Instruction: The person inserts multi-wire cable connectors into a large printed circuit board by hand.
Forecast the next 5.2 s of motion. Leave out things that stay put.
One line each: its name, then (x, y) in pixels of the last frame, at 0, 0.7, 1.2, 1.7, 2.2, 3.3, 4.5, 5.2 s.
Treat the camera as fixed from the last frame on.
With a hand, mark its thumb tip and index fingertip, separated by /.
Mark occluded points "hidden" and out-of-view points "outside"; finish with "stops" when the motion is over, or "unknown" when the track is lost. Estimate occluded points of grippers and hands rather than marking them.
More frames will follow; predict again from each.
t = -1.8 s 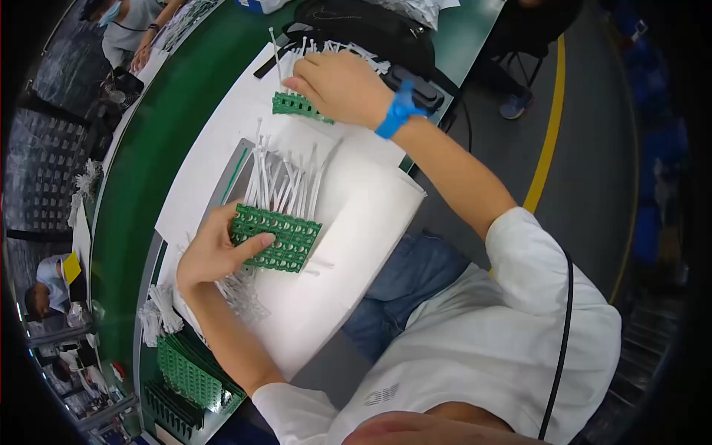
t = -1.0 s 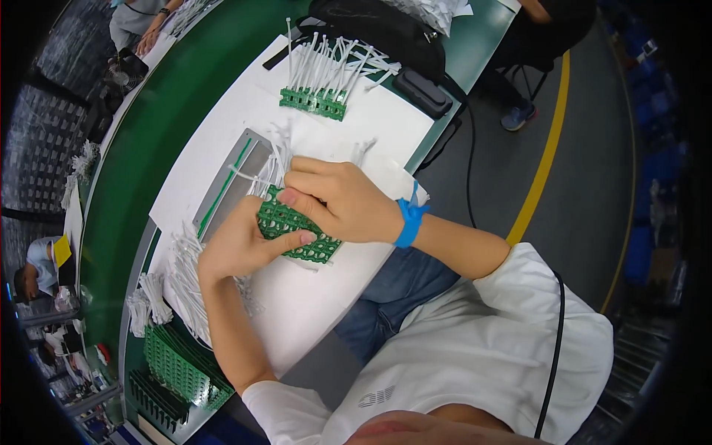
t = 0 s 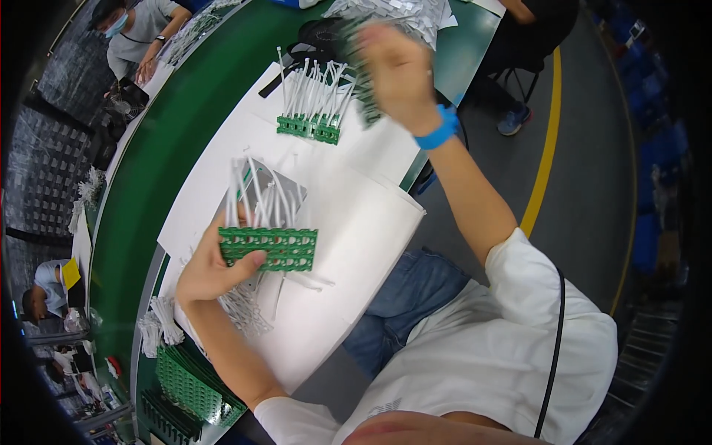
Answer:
green circuit board panel with white wires: (268, 248) (297, 241) (323, 250) (319, 261) (258, 254) (284, 299) (314, 353) (309, 297)
green circuit board strip with white wires: (363, 76) (306, 129) (306, 129) (306, 129) (306, 129) hidden hidden hidden
green circuit board strip with white wires: hidden hidden hidden (338, 223) (374, 65) (294, 153) stops
left hand: (265, 258)/(252, 217) (308, 263)/(300, 241) (331, 273)/(328, 257) (325, 269)/(326, 260) (262, 259)/(270, 241) (257, 302)/(261, 270) (316, 348)/(314, 340) (321, 295)/(321, 295)
right hand: (362, 33)/(361, 58) (287, 227)/(305, 215) (307, 221)/(329, 227) (324, 196)/(337, 219) (376, 28)/(363, 41) (338, 336)/(313, 325) (264, 224)/(257, 217) (317, 281)/(328, 284)

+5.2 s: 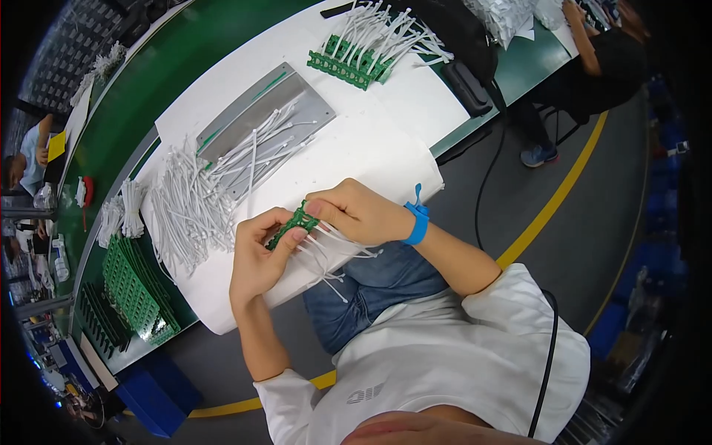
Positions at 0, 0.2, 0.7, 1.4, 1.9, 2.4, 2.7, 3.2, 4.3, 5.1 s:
green circuit board panel with white wires: (291, 227) (292, 220) (284, 230) (278, 224) (255, 224) (269, 220) (271, 226) (255, 218) (264, 213) (251, 209)
left hand: (306, 229)/(304, 230) (308, 220)/(307, 220) (297, 203)/(296, 208) (290, 184)/(289, 202) (250, 189)/(255, 202) (285, 231)/(268, 197) (290, 230)/(290, 223) (269, 215)/(273, 209) (271, 214)/(268, 194) (256, 207)/(262, 201)
right hand: (308, 211)/(317, 221) (303, 194)/(317, 218) (289, 187)/(294, 200) (298, 140)/(327, 179) (300, 166)/(320, 159) (298, 203)/(307, 196) (290, 217)/(305, 218) (279, 177)/(306, 178) (294, 155)/(327, 157) (274, 179)/(305, 176)

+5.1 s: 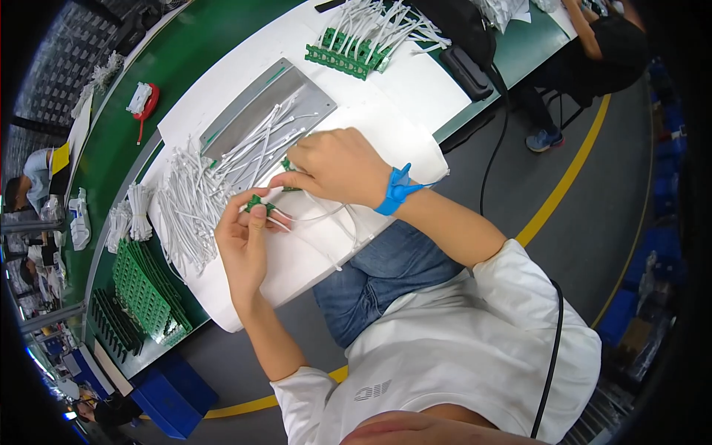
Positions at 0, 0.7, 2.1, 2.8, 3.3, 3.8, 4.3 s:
green circuit board panel with white wires: (258, 206) (280, 208) hidden hidden hidden hidden hidden
green circuit board strip with white wires: (336, 62) (336, 62) (336, 62) (320, 71) (225, 187) (282, 236) (291, 226)
left hand: (263, 204)/(269, 198) (287, 212)/(290, 210) (287, 203)/(271, 189) (299, 171)/(275, 129) (189, 158)/(202, 134) (293, 222)/(296, 220) (310, 224)/(306, 222)
right hand: (280, 174)/(310, 169) (281, 204)/(303, 217) (314, 143)/(326, 138) (353, 96)/(369, 94) (347, 156)/(351, 142) (324, 186)/(332, 183) (301, 201)/(328, 219)

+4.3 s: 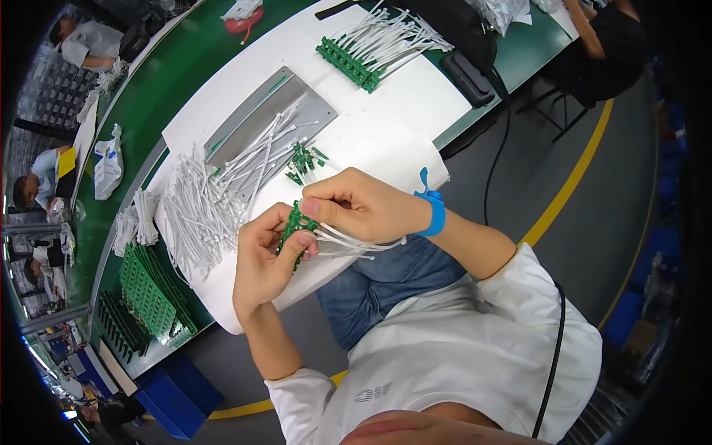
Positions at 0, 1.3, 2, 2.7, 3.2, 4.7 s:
green circuit board strip with white wires: (295, 234) (275, 218) (279, 215) (259, 218) (263, 221) (280, 213)
left hand: (313, 231)/(310, 229) (291, 215)/(293, 211) (285, 213)/(286, 200) (267, 215)/(270, 216) (267, 209)/(279, 210) (290, 211)/(291, 206)
right hand: (304, 210)/(330, 228) (279, 182)/(304, 192) (281, 201)/(303, 200) (283, 197)/(312, 183) (318, 171)/(345, 157) (282, 196)/(302, 198)

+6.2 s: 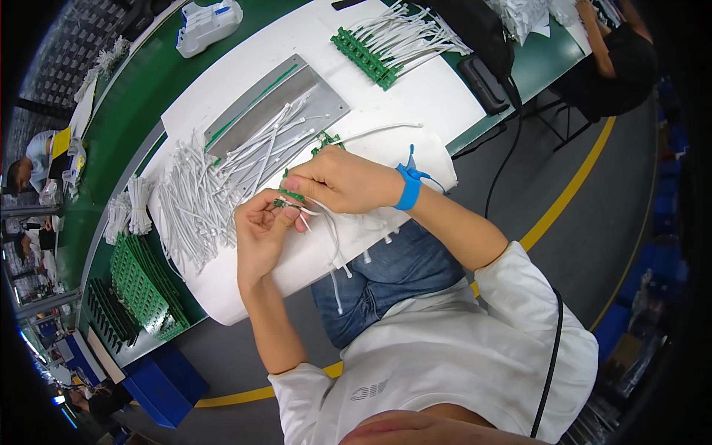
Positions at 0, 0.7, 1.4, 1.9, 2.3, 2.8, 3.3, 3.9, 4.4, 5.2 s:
green circuit board strip with white wires: (285, 204) (293, 209) (306, 189) (308, 188) (310, 188) hidden hidden hidden hidden hidden
bunch of small green boards with white wires: (318, 156) (318, 156) (318, 156) (318, 156) (318, 156) (318, 156) (318, 156) (318, 156) (318, 156) (342, 200)
left hand: (298, 204)/(299, 198) (302, 209)/(305, 201) (309, 193)/(315, 192) (311, 193)/(317, 189) (312, 195)/(317, 187) (310, 194)/(305, 177) (304, 226)/(274, 203) (255, 214)/(255, 187) (266, 198)/(250, 186) (314, 272)/(306, 245)
right hand: (289, 188)/(306, 194) (298, 204)/(320, 198) (295, 175)/(313, 203) (296, 171)/(312, 201) (297, 170)/(321, 202) (299, 167)/(316, 176) (381, 134)/(406, 143) (378, 164)/(387, 166) (351, 149)/(357, 142) (342, 217)/(364, 191)

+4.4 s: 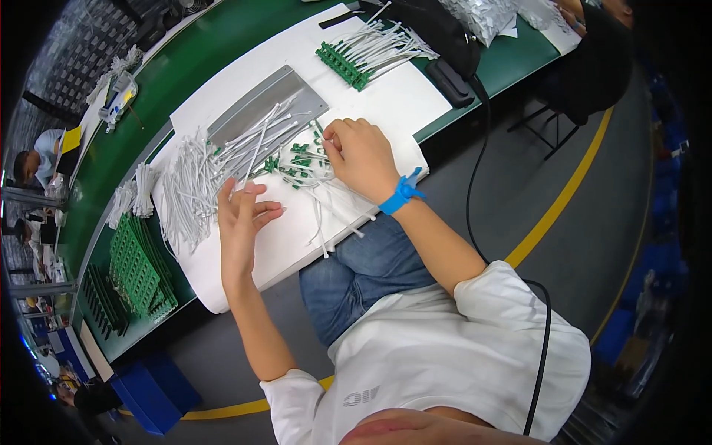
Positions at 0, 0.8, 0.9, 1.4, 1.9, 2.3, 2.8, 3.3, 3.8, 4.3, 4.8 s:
bunch of small green boards with white wires: (300, 165) (312, 186) (312, 187) (309, 188) (227, 200) (258, 193) (276, 217) (284, 230) (268, 240) (264, 209) (268, 146)
left hand: (248, 183)/(239, 178) (285, 249)/(282, 227) (311, 254)/(312, 235) (315, 239)/(339, 214) (220, 188)/(247, 209) (264, 208)/(277, 226) (286, 258)/(286, 250) (303, 277)/(305, 254) (283, 298)/(297, 253) (285, 235)/(287, 217) (294, 144)/(287, 143)
right hand: (326, 145)/(332, 139) (318, 206)/(337, 182) (322, 205)/(338, 189) (319, 215)/(337, 207) (311, 234)/(302, 200) (312, 138)/(274, 151) (260, 184)/(258, 186) (288, 160)/(269, 166) (258, 217)/(263, 234) (268, 174)/(259, 181) (314, 173)/(325, 140)

